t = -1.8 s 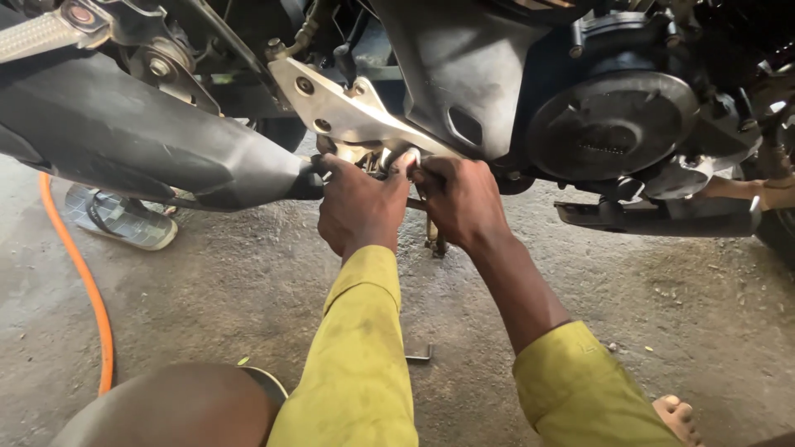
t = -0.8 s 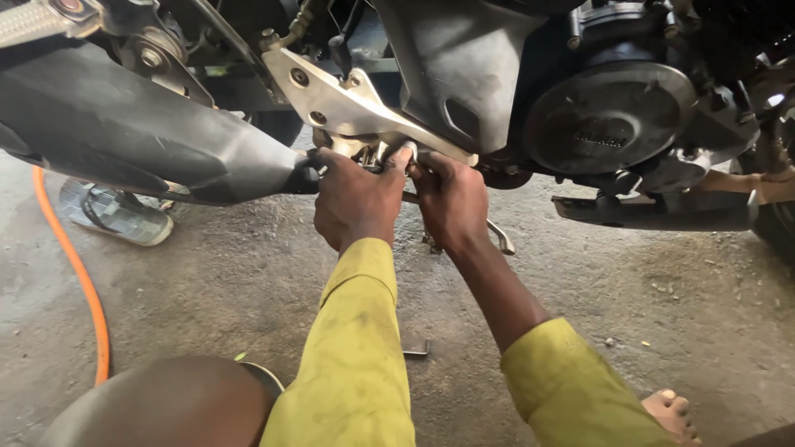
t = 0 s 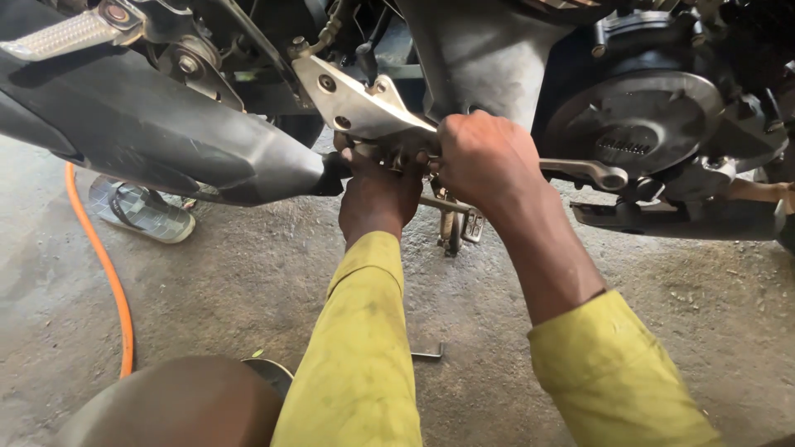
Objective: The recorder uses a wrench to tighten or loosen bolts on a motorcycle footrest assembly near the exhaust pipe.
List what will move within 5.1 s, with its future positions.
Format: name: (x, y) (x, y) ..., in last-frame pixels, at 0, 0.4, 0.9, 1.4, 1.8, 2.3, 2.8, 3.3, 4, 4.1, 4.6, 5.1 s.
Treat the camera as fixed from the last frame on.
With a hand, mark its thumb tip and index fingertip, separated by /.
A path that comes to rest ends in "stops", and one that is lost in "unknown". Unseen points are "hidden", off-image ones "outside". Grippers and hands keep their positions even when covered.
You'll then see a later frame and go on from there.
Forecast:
silver offset ring wrench: (547, 165) (540, 200) (508, 236) (506, 236) (560, 229) (514, 235) (569, 239) (548, 189) (552, 184) (553, 184) (556, 180) (543, 157)
left hand: (425, 157)/(352, 159) (427, 161)/(353, 163) (432, 158)/(358, 166) (432, 163)/(359, 171) (431, 162)/(357, 164) (431, 163)/(342, 159) (435, 157)/(359, 162) (432, 158)/(353, 162) (430, 157)/(349, 161) (428, 158)/(352, 164) (434, 156)/(357, 161) (425, 155)/(340, 147)
right hand: (438, 154)/(454, 155) (449, 164)/(458, 164) (441, 180)/(438, 169) (430, 178)/(438, 170) (442, 178)/(444, 171) (432, 177)/(433, 171) (455, 172)/(450, 166) (446, 163)/(448, 155) (431, 176)/(431, 166) (433, 178)/(432, 167) (450, 161)/(462, 158) (435, 150)/(453, 147)

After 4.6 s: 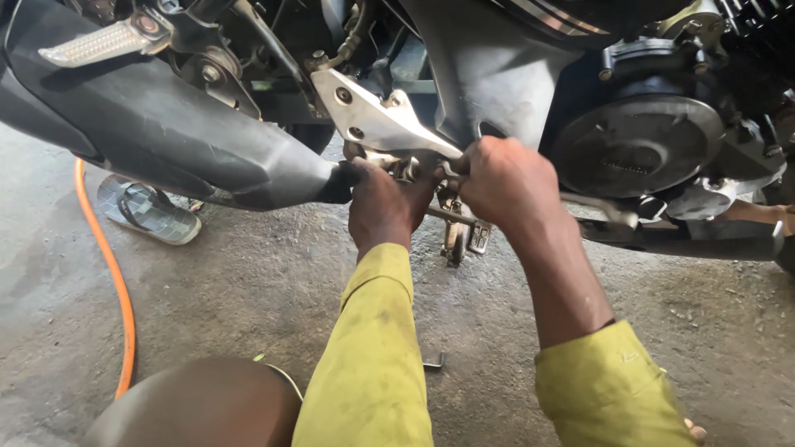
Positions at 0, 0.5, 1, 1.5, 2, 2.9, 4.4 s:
silver offset ring wrench: (565, 196) (553, 173) (524, 249) hidden hidden (549, 214) (557, 184)
left hand: (445, 169)/(368, 171) (437, 168)/(352, 157) (441, 173)/(369, 179) (441, 168)/(372, 179) (445, 171)/(360, 172) (434, 178)/(371, 176) (441, 164)/(380, 176)
right hand: (461, 174)/(473, 171) (447, 163)/(465, 160) (456, 194)/(454, 180) (450, 196)/(444, 180) (451, 199)/(447, 185) (461, 188)/(450, 163) (468, 170)/(459, 160)

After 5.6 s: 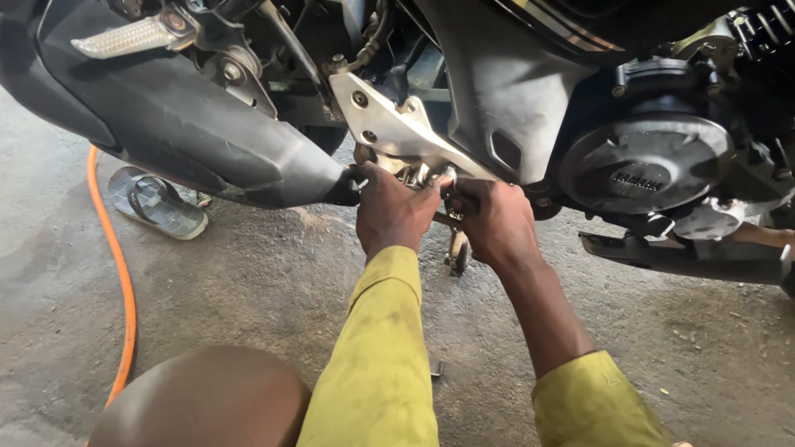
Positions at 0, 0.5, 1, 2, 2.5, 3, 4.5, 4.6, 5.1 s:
silver offset ring wrench: hidden (564, 205) (562, 206) (560, 208) (567, 234) (567, 229) (562, 236) (563, 221) (564, 218)
left hand: (450, 180)/(386, 177) (455, 180)/(385, 179) (447, 179)/(382, 181) (456, 168)/(377, 176) (453, 177)/(370, 176) (451, 179)/(375, 181) (444, 176)/(355, 173) (444, 178)/(361, 175) (444, 176)/(368, 184)
right hand: (457, 201)/(450, 187) (479, 181)/(463, 174) (462, 200)/(453, 190) (466, 177)/(461, 174) (474, 193)/(468, 186) (483, 195)/(465, 184) (475, 193)/(463, 183) (484, 188)/(464, 178) (451, 207)/(450, 193)

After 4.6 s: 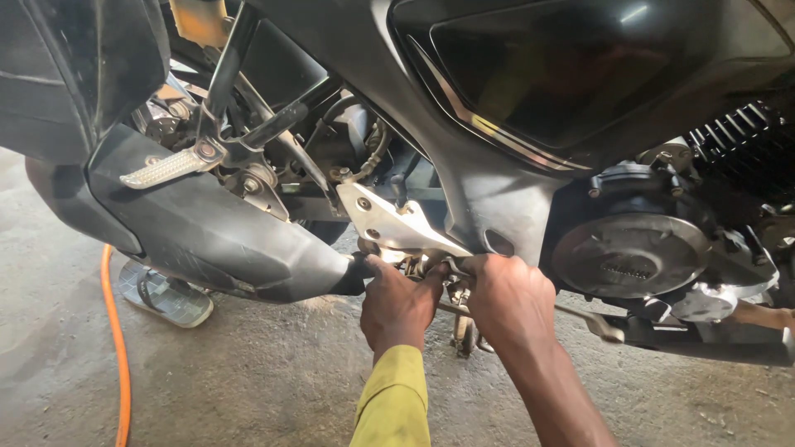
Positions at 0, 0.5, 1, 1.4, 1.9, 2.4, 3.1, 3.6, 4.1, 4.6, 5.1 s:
silver offset ring wrench: (560, 308) (561, 305) (561, 303) (533, 344) (557, 301) (517, 343) (542, 332) hidden hidden hidden (548, 330)
left hand: (446, 268)/(369, 263) (446, 267)/(377, 272) (448, 270)/(371, 265) (446, 266)/(380, 271) (448, 268)/(371, 263) (439, 267)/(387, 271) (441, 271)/(384, 269) (447, 268)/(388, 273) (449, 267)/(385, 272) (446, 270)/(384, 271) (446, 263)/(376, 262)
right hand: (483, 277)/(465, 266) (455, 290)/(453, 276) (481, 277)/(466, 267) (458, 288)/(455, 279) (476, 273)/(460, 266) (452, 288)/(447, 278) (467, 294)/(458, 281) (456, 289)/(451, 277) (456, 289)/(452, 279) (451, 286)/(453, 279) (467, 288)/(451, 275)

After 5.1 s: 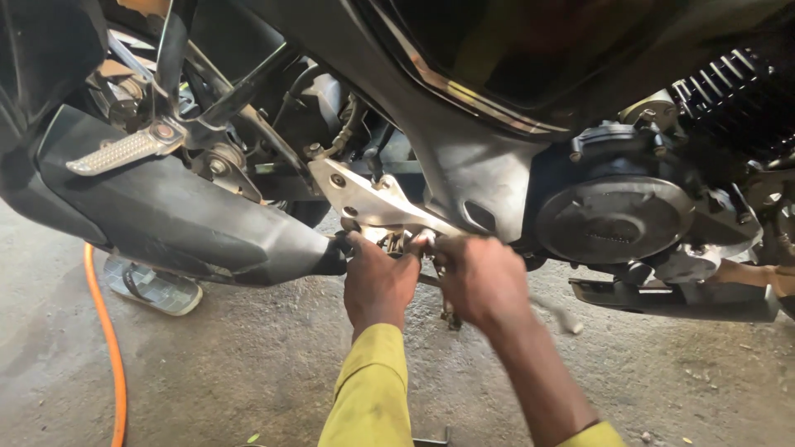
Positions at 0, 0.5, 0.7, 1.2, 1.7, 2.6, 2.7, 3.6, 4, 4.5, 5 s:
silver offset ring wrench: (534, 300) (514, 302) (517, 301) (525, 299) (534, 296) (505, 303) (504, 304) (508, 309) (521, 287) (517, 279) (518, 262)
left hand: (427, 238)/(356, 241) (424, 240)/(364, 250) (426, 238)/(370, 249) (425, 242)/(354, 241) (422, 243)/(356, 243) (426, 238)/(359, 237) (426, 232)/(357, 246) (430, 243)/(377, 252) (419, 240)/(358, 238) (422, 239)/(359, 238) (420, 234)/(368, 237)
right hand: (450, 262)/(433, 249) (445, 256)/(437, 240) (441, 263)/(437, 255) (446, 267)/(438, 253) (458, 262)/(444, 251) (426, 258)/(439, 250) (427, 253)/(439, 250) (430, 255)/(439, 263) (427, 247)/(432, 246) (430, 245)/(437, 250) (423, 239)/(442, 242)

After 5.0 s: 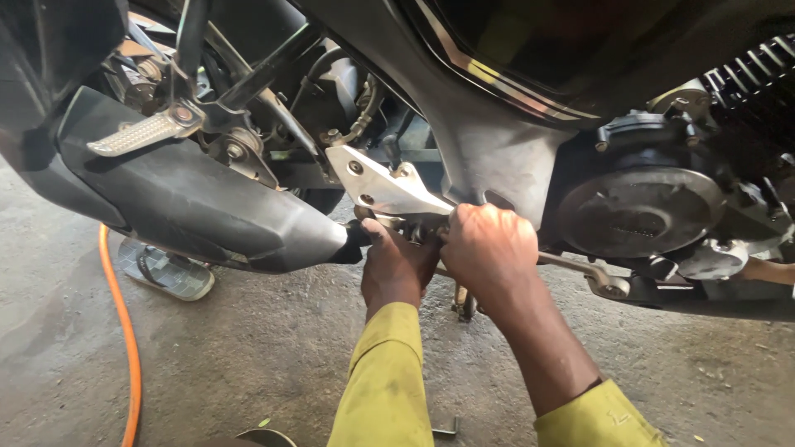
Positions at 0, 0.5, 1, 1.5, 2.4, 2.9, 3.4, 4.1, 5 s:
silver offset ring wrench: (543, 258) (543, 283) (521, 310) (531, 307) (498, 273) hidden hidden hidden (478, 270)
left hand: (441, 227)/(388, 229) (444, 232)/(379, 230) (442, 231)/(376, 229) (447, 230)/(389, 235) (445, 229)/(388, 231) (446, 237)/(391, 231) (449, 235)/(386, 227) (448, 234)/(398, 226) (445, 239)/(402, 241)
right hand: (445, 232)/(464, 236) (449, 238)/(458, 242) (444, 240)/(455, 240) (447, 240)/(456, 247) (467, 310)/(519, 276) (453, 299)/(410, 324) (413, 292)/(413, 278) (427, 284)/(432, 277) (496, 303)/(495, 305)

